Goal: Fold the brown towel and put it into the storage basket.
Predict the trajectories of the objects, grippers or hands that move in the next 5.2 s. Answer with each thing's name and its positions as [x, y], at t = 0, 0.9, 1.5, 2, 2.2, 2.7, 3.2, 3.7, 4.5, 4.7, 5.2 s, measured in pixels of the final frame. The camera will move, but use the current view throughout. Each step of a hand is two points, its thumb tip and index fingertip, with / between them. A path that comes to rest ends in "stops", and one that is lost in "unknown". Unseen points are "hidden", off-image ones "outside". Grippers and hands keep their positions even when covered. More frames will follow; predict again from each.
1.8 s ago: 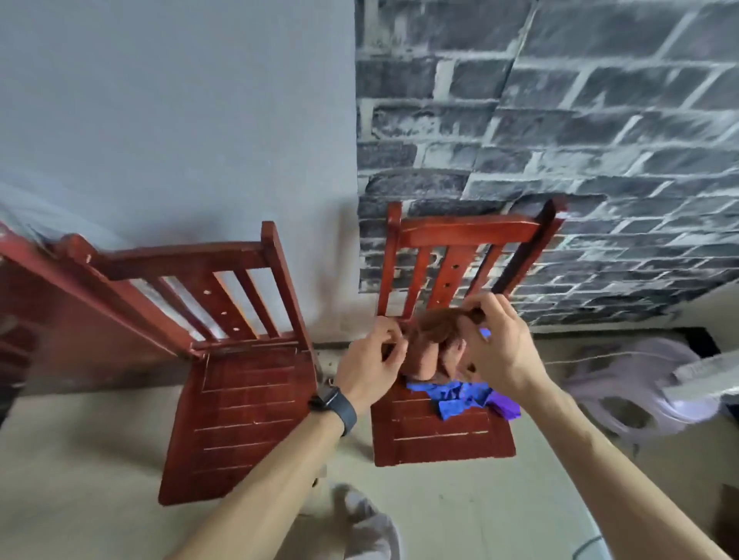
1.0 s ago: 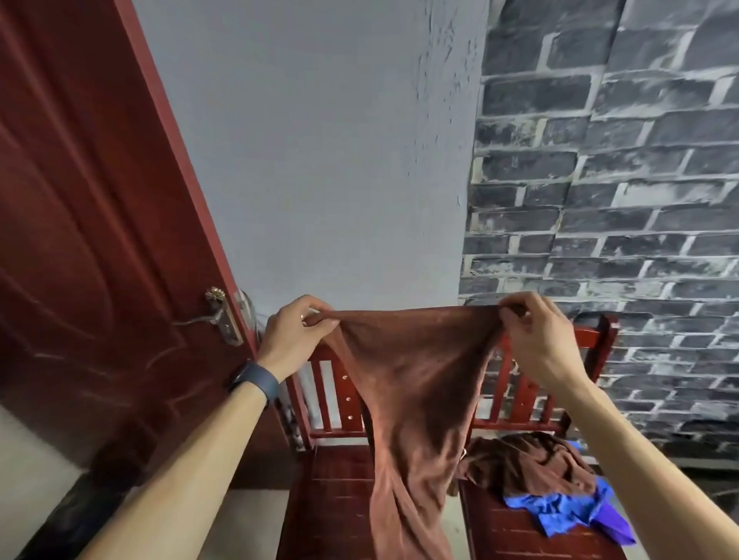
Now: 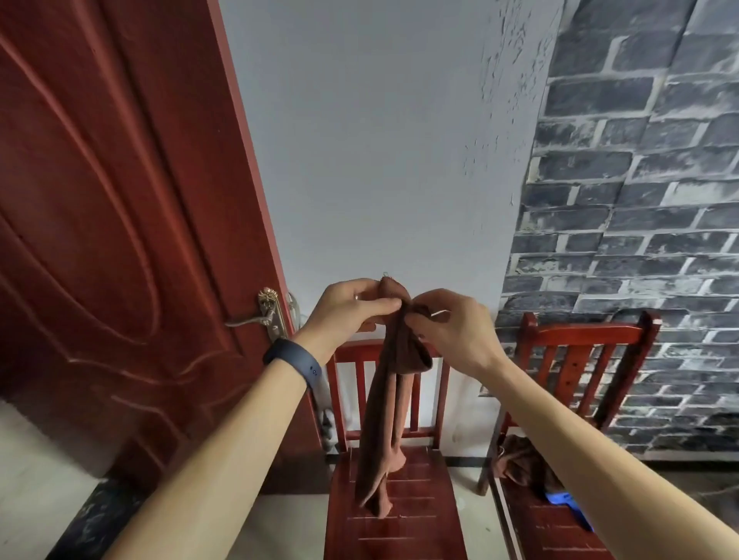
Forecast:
brown towel: [390, 393] [465, 444] [457, 463] [430, 449] [433, 423] [429, 450] [435, 437] [431, 498] [394, 518] [392, 511] [392, 510]
left hand: [395, 300]/[396, 291] [464, 391]/[472, 390] [440, 416]/[448, 431] [411, 388]/[403, 394] [402, 399]/[394, 387] [382, 389]/[363, 381] [358, 430]/[363, 397] [339, 479]/[341, 471] [329, 489]/[329, 486] [334, 463]/[333, 463] [336, 464]/[333, 460]
right hand: [411, 317]/[409, 307] [481, 416]/[491, 406] [466, 417]/[459, 414] [495, 395]/[488, 412] [484, 389]/[477, 404] [507, 396]/[499, 401] [517, 422]/[516, 394] [527, 495]/[514, 481] [455, 493]/[456, 485] [447, 468]/[446, 463] [438, 468]/[446, 471]

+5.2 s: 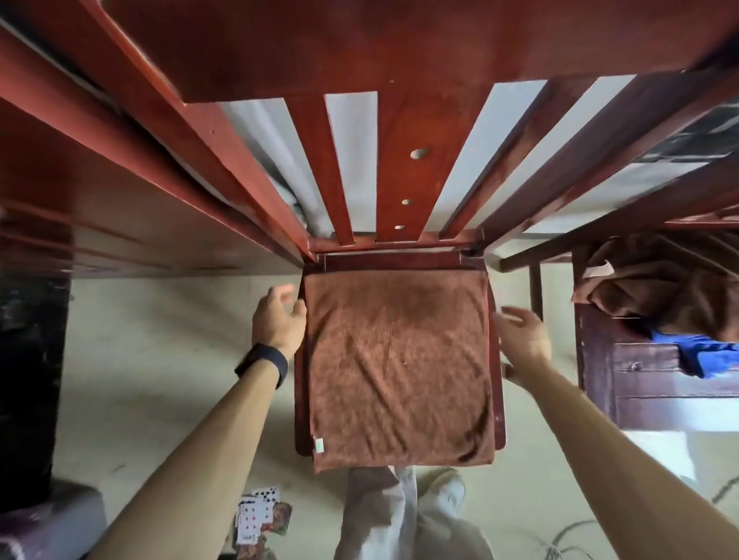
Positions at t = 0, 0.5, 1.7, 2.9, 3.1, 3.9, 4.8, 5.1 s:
brown towel: [400, 367] [399, 363] [399, 368] [411, 433] outside outside [414, 351] [401, 425]
left hand: [299, 303]/[293, 291] [313, 429]/[312, 431] [319, 469]/[319, 475] [285, 497]/[274, 491] outside/[262, 550] outside [246, 439]/[255, 429] [282, 528]/[287, 518]
right hand: [490, 312]/[500, 308] [484, 435]/[495, 436] [473, 453]/[475, 459] [573, 499]/[564, 485] outside outside [600, 449]/[599, 424] [541, 523]/[529, 503]

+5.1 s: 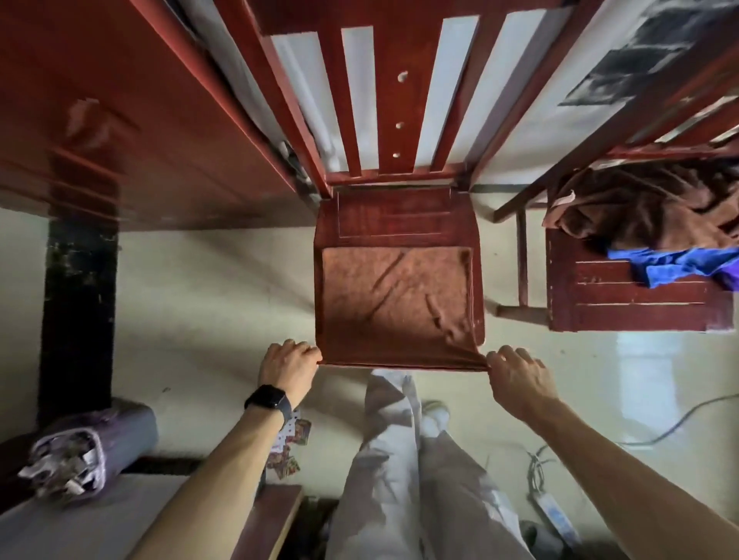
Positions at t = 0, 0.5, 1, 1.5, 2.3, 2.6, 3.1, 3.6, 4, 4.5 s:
brown towel: [397, 307] [398, 291] [397, 285] [398, 286] [395, 288] [408, 279] [406, 270] [407, 273] [410, 315] [409, 295]
left hand: [309, 377]/[312, 370] [323, 284]/[321, 284] [327, 253]/[325, 256] [327, 248]/[323, 250] [363, 288]/[354, 260] [378, 256]/[391, 230] [380, 321]/[366, 308] [373, 343]/[370, 343] [372, 380]/[373, 375] [370, 320]/[366, 322]
right hand: [500, 373]/[494, 364] [473, 277]/[477, 277] [471, 247]/[470, 247] [470, 251]/[476, 254] [427, 285]/[440, 257] [434, 314]/[456, 292] [445, 334]/[457, 333] [443, 338]/[449, 338] [451, 379]/[453, 377] [449, 326]/[451, 325]

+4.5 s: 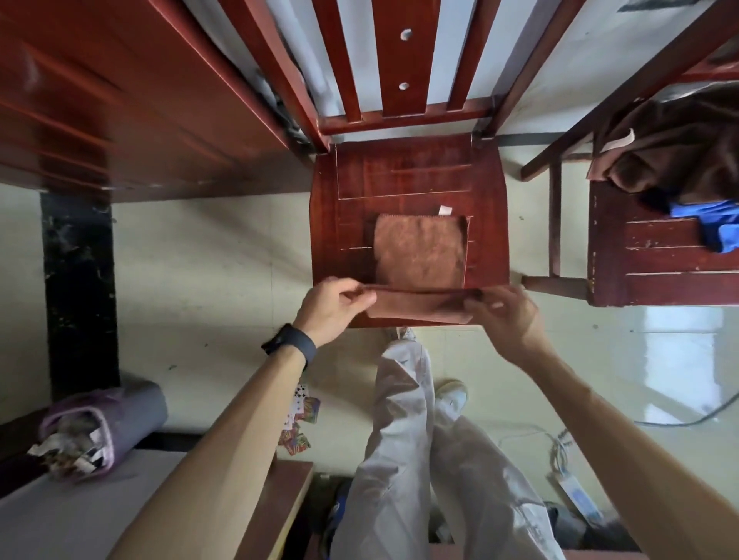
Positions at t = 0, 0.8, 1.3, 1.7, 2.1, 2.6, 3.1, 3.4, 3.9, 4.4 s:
brown towel: [420, 266] [420, 259] [419, 252] [419, 252] [419, 253] [419, 260] [450, 309] [568, 392] hidden hidden
left hand: [373, 297]/[368, 299] [378, 216]/[371, 222] [402, 257]/[396, 225] [406, 266]/[404, 230] [393, 251]/[379, 222] [382, 249]/[374, 248] [409, 288]/[414, 281] [515, 351]/[523, 334] unknown
right hand: [469, 303]/[471, 302] [465, 216]/[468, 226] [433, 253]/[447, 235] [424, 265]/[442, 233] [446, 255]/[466, 238] [450, 252]/[459, 250] [492, 314]/[486, 303] [638, 417]/[634, 383] unknown

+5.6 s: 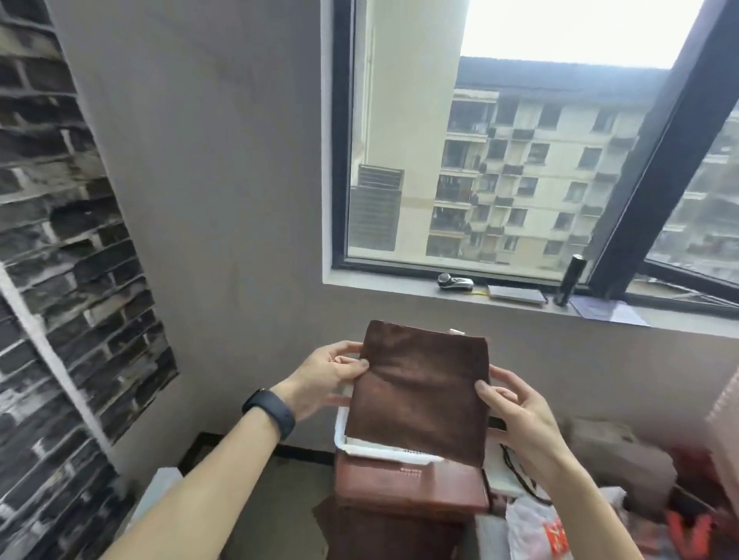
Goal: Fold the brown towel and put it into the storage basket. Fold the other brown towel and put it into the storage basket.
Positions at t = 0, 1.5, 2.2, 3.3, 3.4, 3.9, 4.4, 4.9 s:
brown towel: [420, 393] [380, 407] [370, 398] [370, 398] [370, 398] hidden hidden hidden
left hand: [368, 361]/[372, 353] [356, 402]/[351, 390] [360, 438]/[364, 402] [250, 473]/[240, 472] [190, 537]/[177, 533] unknown
right hand: [476, 382]/[475, 367] [401, 414]/[407, 414] [388, 431]/[390, 416] [301, 411]/[289, 411] [256, 437]/[237, 443] unknown

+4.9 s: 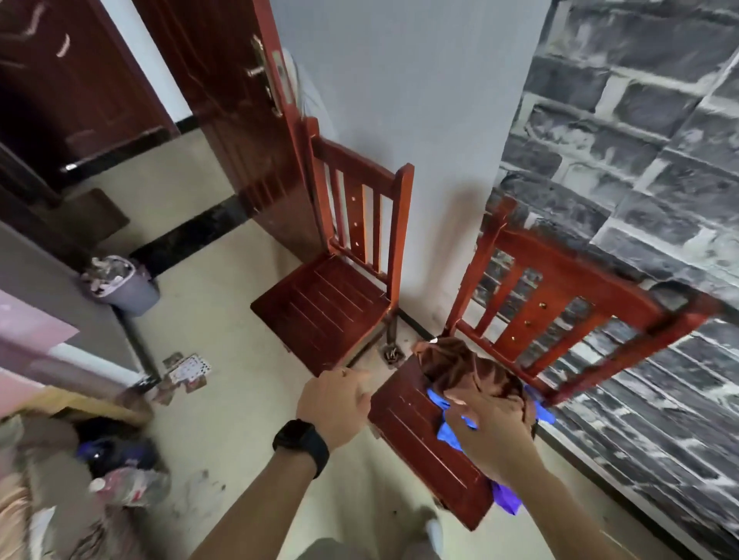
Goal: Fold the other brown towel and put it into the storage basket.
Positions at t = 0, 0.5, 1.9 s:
brown towel: [473, 375] [473, 375] [450, 280]
left hand: [368, 387]/[370, 371] [353, 336]/[357, 320] [413, 245]/[441, 219]
right hand: [449, 411]/[443, 394] [412, 355]/[426, 347] [447, 237]/[445, 222]

